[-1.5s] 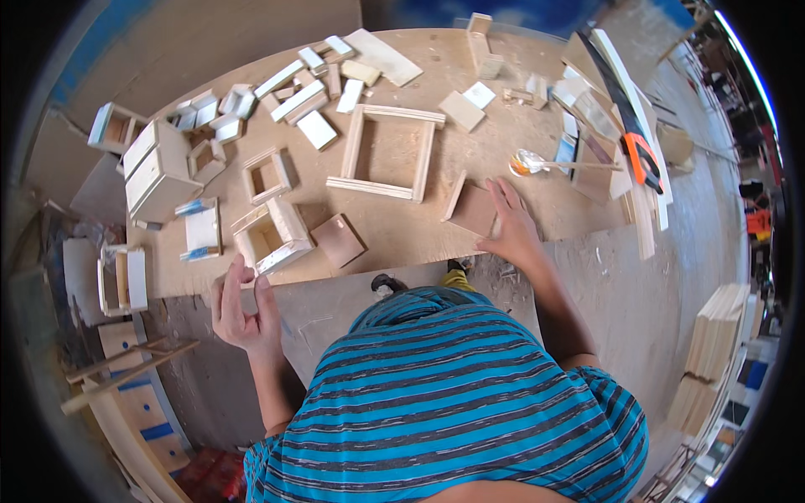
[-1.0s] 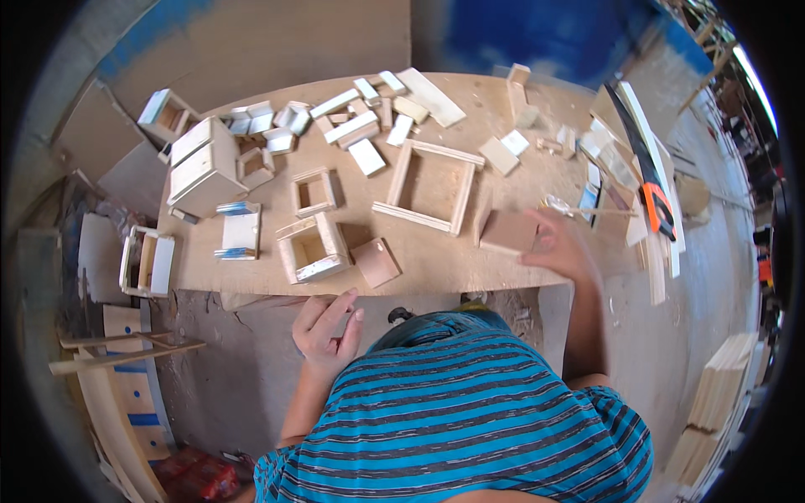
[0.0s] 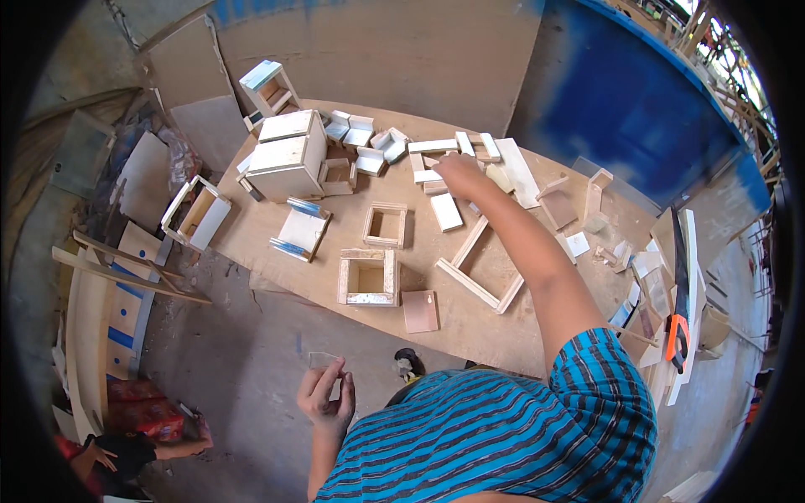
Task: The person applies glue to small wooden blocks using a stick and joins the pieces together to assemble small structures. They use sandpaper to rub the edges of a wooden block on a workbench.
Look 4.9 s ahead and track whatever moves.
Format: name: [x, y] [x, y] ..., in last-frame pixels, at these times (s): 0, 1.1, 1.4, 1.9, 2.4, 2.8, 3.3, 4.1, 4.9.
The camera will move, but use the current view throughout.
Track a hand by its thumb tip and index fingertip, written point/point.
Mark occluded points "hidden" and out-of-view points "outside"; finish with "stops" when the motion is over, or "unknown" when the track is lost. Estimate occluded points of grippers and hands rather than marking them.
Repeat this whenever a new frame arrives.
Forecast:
wooden frame with two long white strips: [435, 161] [545, 313] [541, 324] [541, 324] [541, 324] [541, 324] [541, 324] [541, 324] [535, 315]
small wooden assembly with two short white strips: [478, 146] [478, 146] [478, 146] [478, 146] [478, 146] [451, 133] [451, 135] [590, 415] [660, 264]
white-faced wooden block: [436, 187] [535, 349] stops
white-faced wooden block: hidden [454, 179] [454, 179] [443, 176] [439, 168] [423, 146] [426, 149] hidden [565, 322]
left hand: [344, 374]/[340, 359] [463, 372]/[477, 357] [434, 371]/[446, 352] [391, 382]/[391, 359] [398, 371]/[400, 349] [392, 379]/[393, 358] [386, 387]/[386, 368] [480, 382]/[498, 367] [568, 337]/[560, 290]
right hand: [451, 179]/[440, 173] [534, 333]/[549, 312] [484, 188]/[497, 160] [457, 188]/[446, 148] [441, 178]/[444, 164] [422, 157]/[429, 147] [432, 160]/[432, 146] [584, 439]/[592, 420] [636, 288]/[645, 260]

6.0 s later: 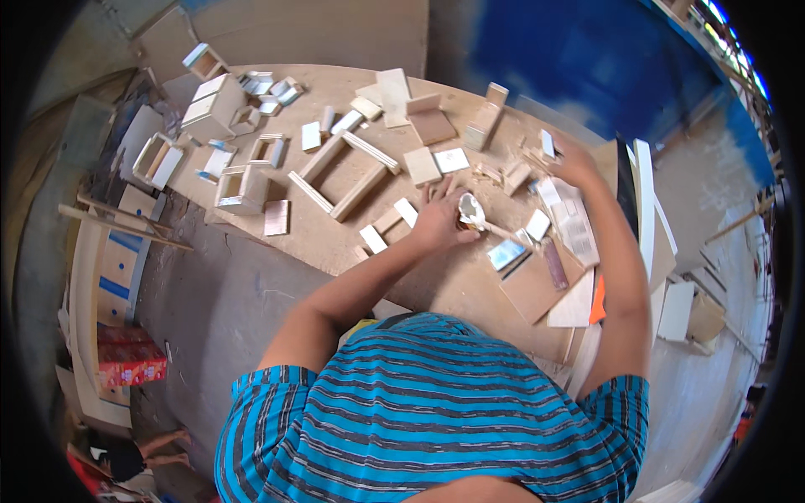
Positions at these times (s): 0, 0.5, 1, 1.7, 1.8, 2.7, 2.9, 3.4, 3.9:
white-faced wooden block: [362, 254] [362, 254] [362, 254] [362, 254] [362, 254] [374, 271] [361, 261] [367, 242] [374, 236]
white-faced wooden block: hidden [442, 240] hidden hidden hidden hidden [458, 283] stops
small white wood offcut: [347, 123] [347, 123] [348, 106] [350, 83] [355, 76] hidden hidden hidden hidden
left hand: [474, 238]/[468, 194] [435, 264]/[440, 220] [273, 293]/[273, 275] [269, 274]/[273, 255] [276, 277]/[281, 259] [356, 272]/[363, 257] [352, 271]/[350, 258] [367, 252]/[366, 240] [367, 244]/[377, 226]
right hand: [554, 167]/[550, 129] [389, 68]/[384, 57] [321, 124]/[342, 102] [344, 96]/[357, 86] [348, 90]/[356, 71] [402, 276]/[407, 256] [394, 266]/[402, 255] [413, 235]/[410, 226] [431, 236]/[423, 220]

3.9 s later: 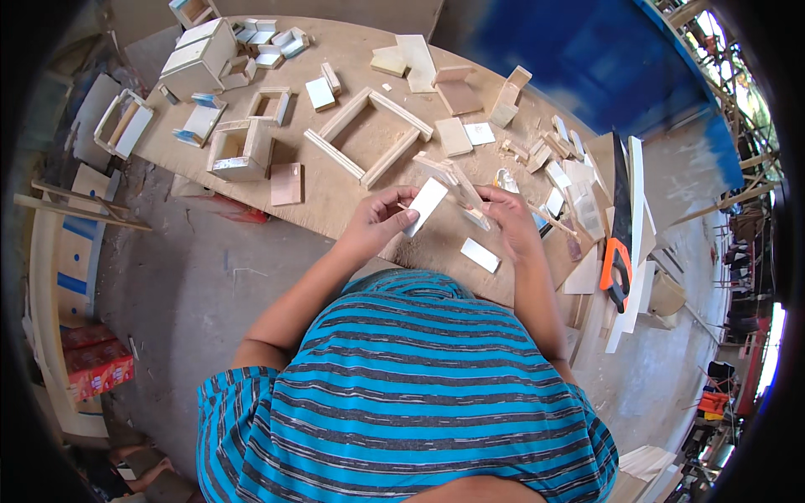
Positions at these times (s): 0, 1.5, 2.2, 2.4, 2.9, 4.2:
wooden frame with two long white strips: [455, 189] [437, 195] [432, 196] [431, 195] [423, 191] [438, 196]
white-faced wooden block: [425, 205] hidden hidden hidden hidden [424, 238]
white-faced wooden block: [479, 255] [451, 234] [477, 253] [479, 250] [511, 259] [496, 249]
left hand: [415, 213]/[420, 195] [401, 212]/[413, 213] [397, 211]/[409, 215] [393, 209]/[406, 212] [383, 202]/[392, 208] [411, 234]/[418, 209]
right hand: [482, 207]/[468, 191] [447, 239]/[441, 215] [479, 257]/[481, 233] [478, 265]/[482, 238] [466, 244]/[458, 239] [489, 257]/[490, 256]

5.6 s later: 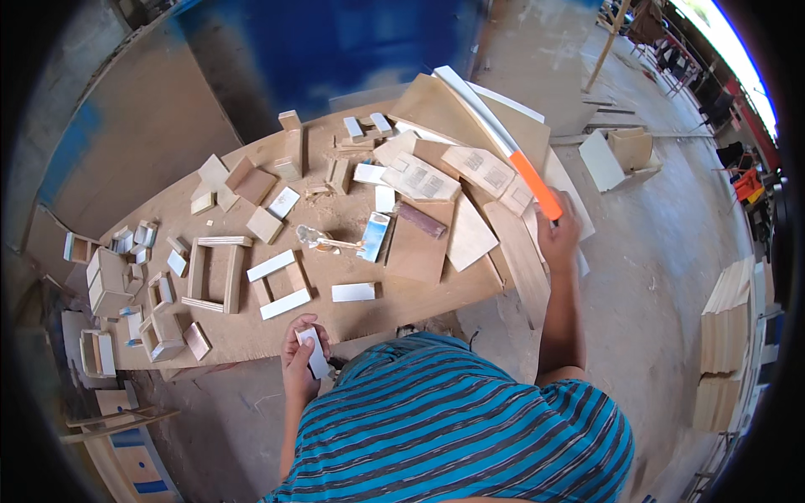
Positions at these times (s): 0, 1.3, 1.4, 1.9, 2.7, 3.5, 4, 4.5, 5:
white-faced wooden block: [312, 351] [284, 354] [279, 354] [252, 357] [248, 389] [253, 329] [238, 337] stops
long thin white-faced plywood panel: [219, 181] [219, 181] [219, 181] [219, 181] [217, 172] [193, 148] [171, 301] [210, 346] [204, 352]
U-shaped wooden block assembly: [292, 145] [292, 145] [292, 145] [292, 145] [292, 145] [292, 145] [292, 145] [298, 141] [228, 376]
left hand: [310, 337]/[312, 318] [279, 341]/[270, 306] [276, 350]/[269, 310] [260, 370]/[262, 352] [254, 396]/[249, 385] [259, 340]/[245, 323] [199, 307]/[198, 285] [243, 372]/[233, 347] [228, 370]/[231, 343]
right hand: [541, 209]/[544, 190] [296, 347]/[284, 326] [279, 364]/[266, 346] [246, 360]/[247, 350] [237, 200]/[242, 181] [215, 159]/[210, 151] [226, 248]/[210, 243] [308, 150]/[302, 140] [322, 349]/[310, 345]

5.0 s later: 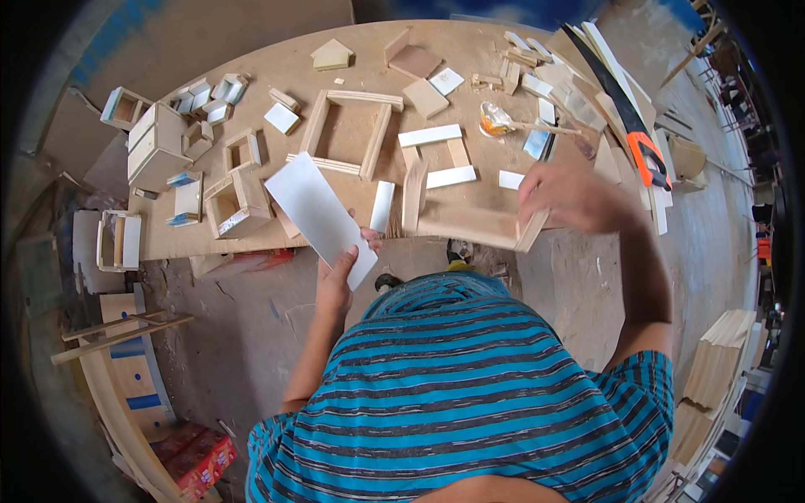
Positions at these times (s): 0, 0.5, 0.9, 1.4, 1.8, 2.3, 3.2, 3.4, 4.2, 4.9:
long thin white-faced plywood panel: [321, 220] [360, 210] [371, 215] [465, 185] [462, 187] [454, 192] [464, 188] [457, 198] [445, 206] [467, 134]
U-shaped wooden block assembly: [469, 223] [460, 209] [490, 200] stops
left hand: [357, 246]/[350, 216] [386, 233]/[383, 208] [392, 229]/[396, 216] [440, 227]/[451, 224] [394, 197]/[386, 187] [395, 205]/[391, 197] [390, 197]/[389, 188] [393, 203]/[392, 202] [361, 153]/[332, 102] [447, 100]/[433, 66]
right hand: [545, 215]/[527, 210] [511, 216]/[495, 189] [510, 207]/[508, 178] [521, 176]/[514, 177] [512, 175]/[505, 175] [503, 175]/[498, 179] [518, 173]/[511, 169] [508, 183]/[502, 181] [539, 191]/[537, 172] [535, 121]/[532, 115]

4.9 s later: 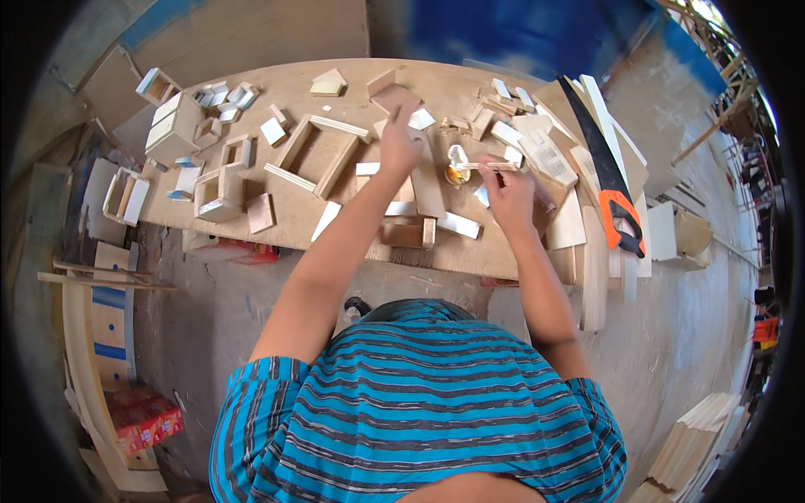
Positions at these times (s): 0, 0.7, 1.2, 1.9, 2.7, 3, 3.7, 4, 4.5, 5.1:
U-shaped wooden block assembly: [404, 233] [404, 233] [404, 233] [404, 233] [386, 230] [388, 229] [392, 230] [392, 230] [391, 232] [398, 231]
wooden glue stick: [484, 166] [503, 164] [509, 159] [508, 224] [495, 258] [469, 279] [434, 291] [446, 294] [409, 274] [366, 274]
left hand: [416, 138]/[408, 105] [466, 182]/[463, 150] [461, 182]/[466, 150] [427, 168]/[440, 134] [433, 251]/[420, 192] [435, 248]/[425, 189] [438, 249]/[433, 191] [435, 248]/[431, 192] [345, 250]/[341, 197] [362, 242]/[353, 180]
right hand: [485, 166]/[486, 161] [505, 161]/[502, 160] [539, 151]/[531, 155] [540, 224]/[529, 220] [513, 272]/[507, 261] [477, 296]/[478, 286] [429, 320]/[434, 309] [449, 330]/[455, 318] [433, 303]/[432, 286] [367, 307]/[371, 293]

